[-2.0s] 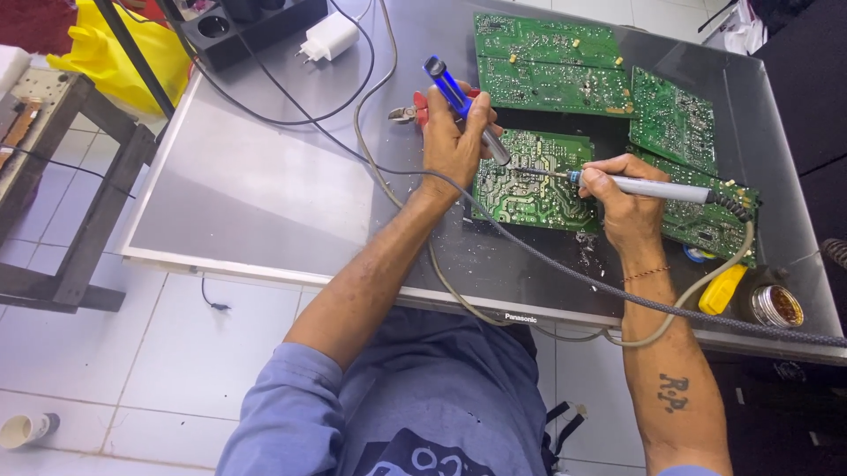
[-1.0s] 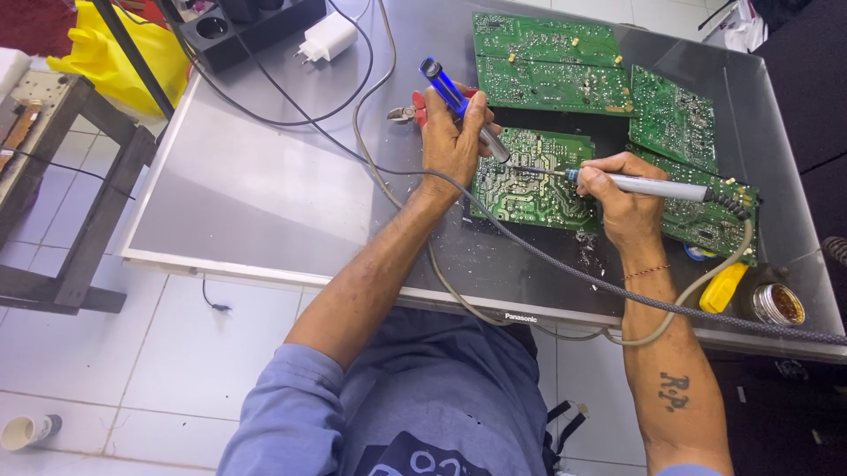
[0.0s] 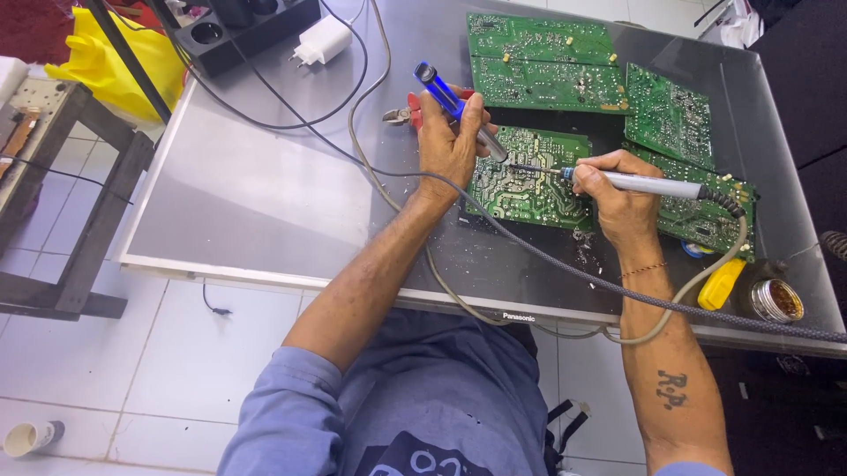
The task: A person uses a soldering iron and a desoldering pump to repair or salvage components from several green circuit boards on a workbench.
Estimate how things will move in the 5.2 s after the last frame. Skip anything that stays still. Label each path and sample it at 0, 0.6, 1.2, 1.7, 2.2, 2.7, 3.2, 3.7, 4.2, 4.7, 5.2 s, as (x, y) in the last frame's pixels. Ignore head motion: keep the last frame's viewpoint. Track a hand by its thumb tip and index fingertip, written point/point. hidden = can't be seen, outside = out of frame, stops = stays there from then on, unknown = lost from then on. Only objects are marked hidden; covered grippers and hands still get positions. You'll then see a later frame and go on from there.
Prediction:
blue and silver desoldering pump: (462, 112) (430, 87) (459, 77) (478, 88) (479, 99) (478, 100) (475, 106) (477, 108) (460, 102) (469, 108) (469, 104)
left hand: (475, 98)/(463, 97) (430, 58)/(434, 54) (454, 42)/(447, 2) (500, 75)/(481, 62) (500, 92)/(478, 75) (501, 94)/(478, 78) (493, 95)/(474, 93) (495, 97)/(479, 92) (471, 85)/(459, 80) (487, 93)/(469, 88) (490, 96)/(469, 90)

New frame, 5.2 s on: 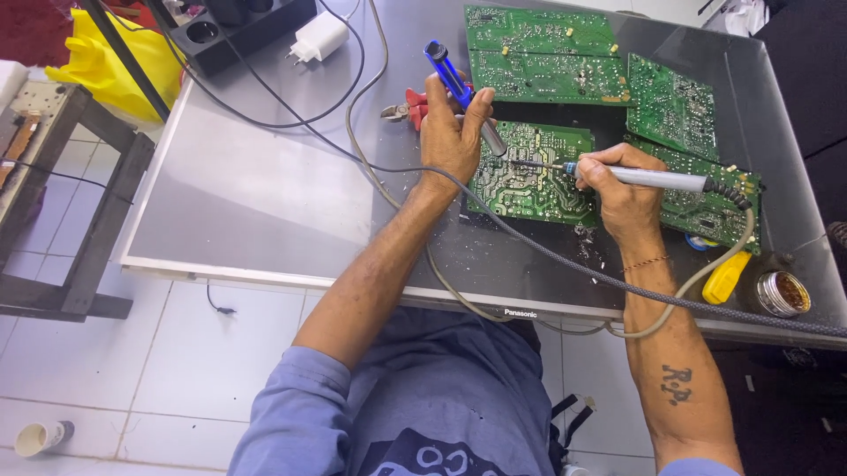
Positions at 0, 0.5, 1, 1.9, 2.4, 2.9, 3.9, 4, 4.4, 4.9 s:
grey soldering iron: (638, 177) (641, 175) (641, 176) (637, 178) (599, 218) (590, 226) (602, 215) (596, 218) (596, 223) (582, 231)
blue and silver desoldering pump: (466, 99) (467, 99) (466, 99) (464, 100) (465, 101) (463, 100) (458, 164) stops
left hand: (487, 90)/(466, 85) (487, 90)/(466, 87) (487, 89)/(464, 86) (485, 90)/(462, 86) (485, 92)/(461, 88) (484, 91)/(462, 88) (489, 152)/(472, 155) stops
right hand: (584, 162)/(579, 161) (588, 160)/(583, 162) (589, 160)/(585, 163) (585, 163)/(579, 161) (554, 186)/(559, 191) (549, 189)/(556, 196) (556, 181)/(561, 186) (550, 185)/(556, 190) (553, 189)/(558, 195) (540, 196)/(543, 199)

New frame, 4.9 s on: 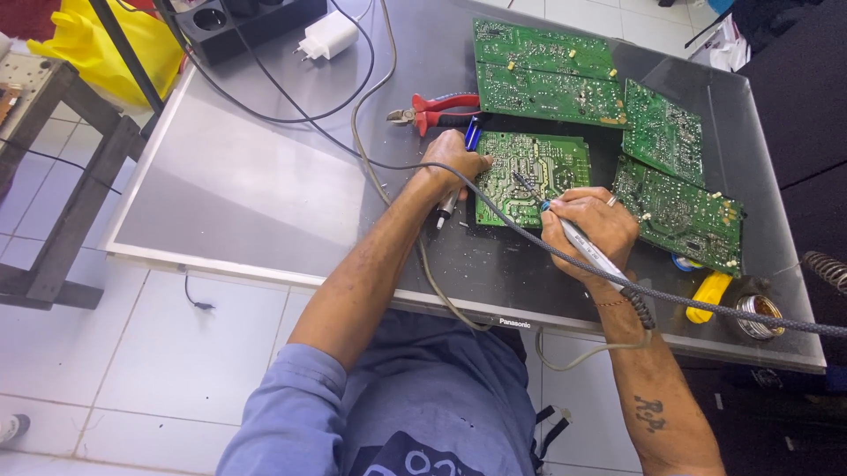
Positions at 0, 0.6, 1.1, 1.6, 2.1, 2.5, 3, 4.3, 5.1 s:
grey soldering iron: (584, 245) (599, 233) (614, 222) (610, 222) (588, 240) (579, 245) (564, 261) (614, 223) (614, 223)
right hand: (545, 208)/(548, 211) (556, 198)/(564, 208) (567, 190)/(572, 196) (562, 194)/(570, 195) (548, 204)/(553, 209) (541, 207)/(546, 210) (536, 213)/(536, 213) (567, 190)/(571, 195) (570, 191)/(571, 195)

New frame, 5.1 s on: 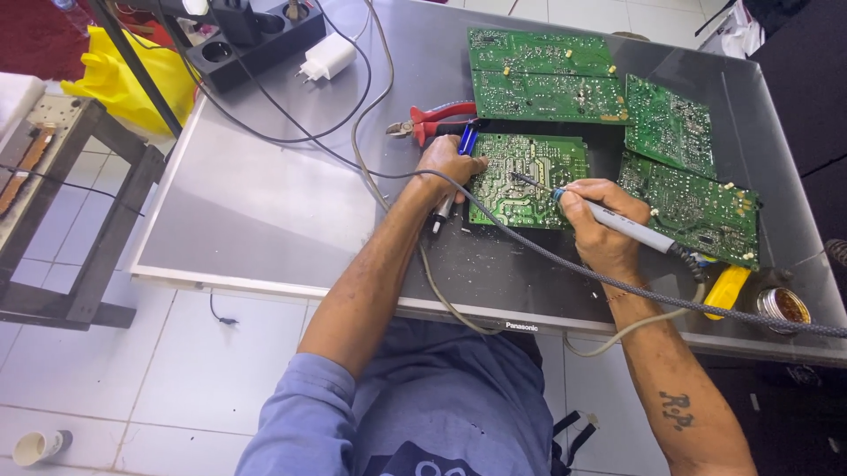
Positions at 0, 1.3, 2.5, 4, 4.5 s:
right hand: (568, 191)/(569, 195) (565, 189)/(567, 191) (573, 182)/(573, 184) (573, 181)/(574, 179) (567, 181)/(567, 178)

